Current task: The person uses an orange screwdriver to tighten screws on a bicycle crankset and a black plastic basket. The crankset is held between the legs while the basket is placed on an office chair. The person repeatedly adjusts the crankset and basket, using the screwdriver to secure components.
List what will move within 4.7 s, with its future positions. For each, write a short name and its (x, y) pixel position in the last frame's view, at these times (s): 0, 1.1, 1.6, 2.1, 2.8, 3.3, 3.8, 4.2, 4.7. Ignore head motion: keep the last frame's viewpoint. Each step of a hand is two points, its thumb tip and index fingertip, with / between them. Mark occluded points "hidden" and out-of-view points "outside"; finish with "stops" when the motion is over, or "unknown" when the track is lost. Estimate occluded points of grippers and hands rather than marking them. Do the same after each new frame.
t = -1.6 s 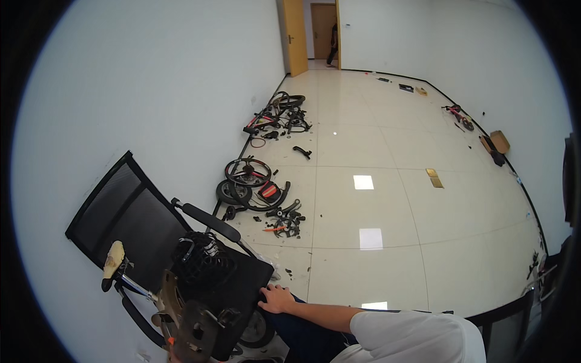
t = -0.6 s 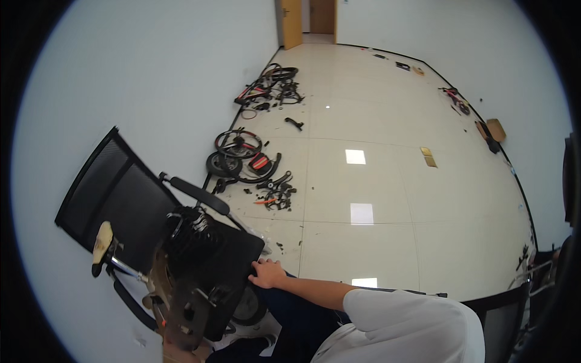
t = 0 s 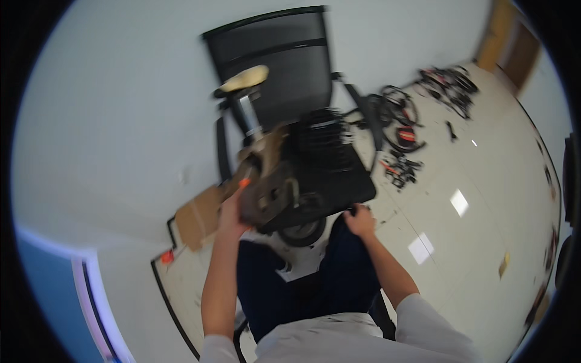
orange-handled screwdriver: (244, 183) (237, 181) (239, 180) (240, 180) (235, 183) (230, 186) (233, 186) stops
left hand: (237, 188)/(247, 188) (238, 180)/(241, 193) (241, 182)/(241, 189) (241, 183)/(243, 186) (237, 196)/(230, 183) (220, 185)/(231, 191) (237, 194)/(232, 189) (242, 196)/(237, 194) (239, 192)/(242, 192)

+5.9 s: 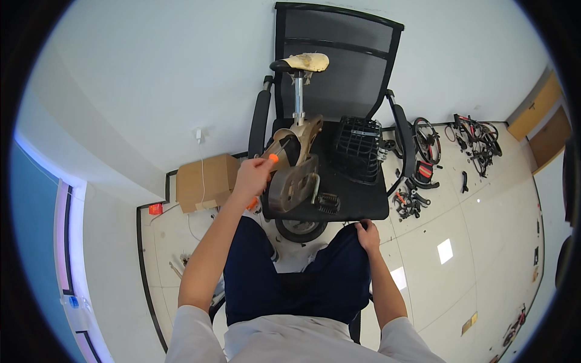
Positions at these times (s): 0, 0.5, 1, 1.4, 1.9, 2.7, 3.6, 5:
orange-handled screwdriver: (272, 159) (271, 161) (275, 160) (272, 159) (268, 158) (265, 202) (282, 199) (285, 193)
left hand: (269, 166)/(268, 164) (272, 163)/(270, 166) (273, 165)/(273, 167) (271, 171)/(266, 159) (262, 152)/(268, 157) (271, 204)/(268, 195) (283, 204)/(281, 195) (279, 195)/(286, 194)

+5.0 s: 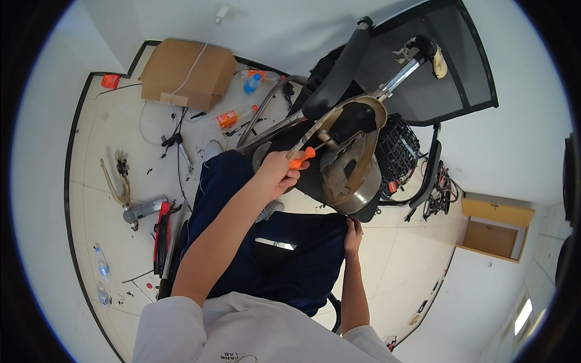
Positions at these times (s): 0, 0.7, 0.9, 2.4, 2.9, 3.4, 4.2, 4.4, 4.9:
orange-handled screwdriver: (307, 155) (309, 156) (310, 152) (317, 153) (315, 157) (310, 156) (310, 161) (311, 155) (272, 176)
left hand: (300, 153)/(307, 156) (306, 167)/(305, 154) (312, 156)/(306, 154) (319, 155)/(311, 155) (314, 158)/(313, 161) (309, 171)/(302, 162) (300, 158)/(306, 164) (308, 159)/(305, 155) (274, 181)/(269, 175)

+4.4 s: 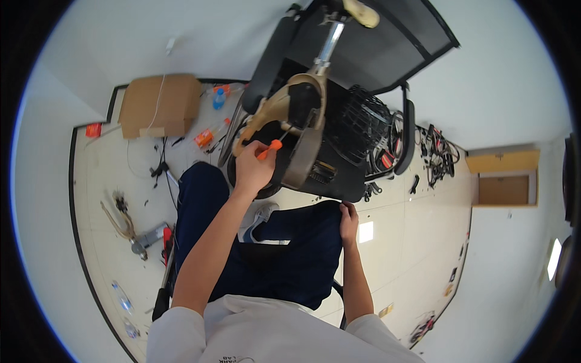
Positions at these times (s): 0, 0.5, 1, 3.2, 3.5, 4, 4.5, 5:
orange-handled screwdriver: (273, 147) (245, 177) (337, 212) (341, 200) (341, 199) (341, 199) (342, 201) (373, 203)
black plastic bicycle basket: (360, 125) (360, 125) (360, 125) (368, 128) (371, 133) (369, 134) (371, 139) (380, 149)
small metal clamp with bolts: hidden hidden (391, 148) (383, 135) (386, 144) (386, 149) (387, 156) (401, 161)
left hand: (272, 151)/(268, 148) (248, 180)/(242, 176) (328, 233)/(326, 228) (369, 129)/(378, 125) (369, 136)/(378, 136) (374, 141)/(377, 141) (376, 146)/(379, 147) (383, 148)/(388, 146)
right hand: (342, 205)/(343, 202) (325, 204)/(333, 198) (332, 201)/(323, 208) (341, 203)/(340, 202) (341, 204)/(340, 202) (340, 203)/(340, 202) (342, 204)/(342, 203) (384, 186)/(373, 185)

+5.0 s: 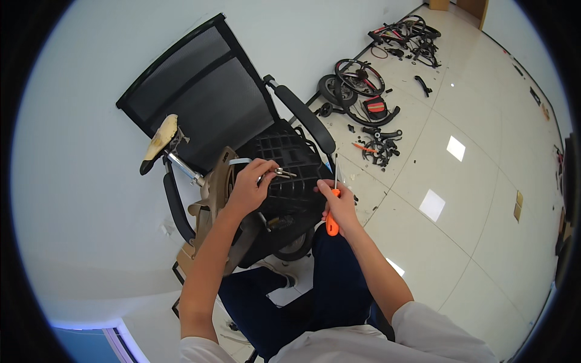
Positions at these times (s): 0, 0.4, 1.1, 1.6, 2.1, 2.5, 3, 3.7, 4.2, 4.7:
left hand: (272, 173)/(274, 166) (278, 176)/(279, 169) (280, 187)/(280, 180) (286, 185)/(282, 181) (283, 181)/(278, 182) (284, 182)/(282, 176) (287, 172)/(283, 170) (260, 174)/(262, 172) (287, 178)/(282, 172) (278, 182)/(274, 179)

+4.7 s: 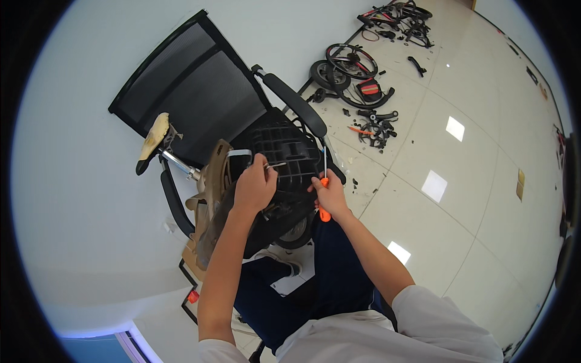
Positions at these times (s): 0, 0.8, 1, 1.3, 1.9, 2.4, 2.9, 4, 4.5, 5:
orange-handled screwdriver: (324, 189) (326, 189) (326, 191) (333, 183) (329, 171) (327, 180) (327, 180) (260, 129) (272, 152) (297, 180)
black plastic bicycle basket: (282, 160) (288, 158) (285, 163) (288, 161) (286, 160) (285, 162) (288, 158) (267, 161) (284, 157) (292, 173)
small metal clamp with bolts: (271, 166) (279, 173) (281, 175) (292, 175) hidden hidden hidden hidden hidden hidden
left hand: (271, 168)/(267, 166) (281, 165)/(272, 166) (286, 170)/(279, 172) (295, 175)/(291, 171) (299, 271)/(296, 262) (304, 276)/(305, 273) (303, 272)/(302, 267) stops
right hand: (314, 178)/(319, 180) (315, 179)/(319, 180) (319, 181)/(322, 183) (324, 178)/(332, 180) (317, 158)/(317, 161) (310, 165)/(319, 173) (307, 164)/(316, 169) (265, 144)/(266, 136) (278, 170)/(282, 161) (301, 194)/(303, 183)

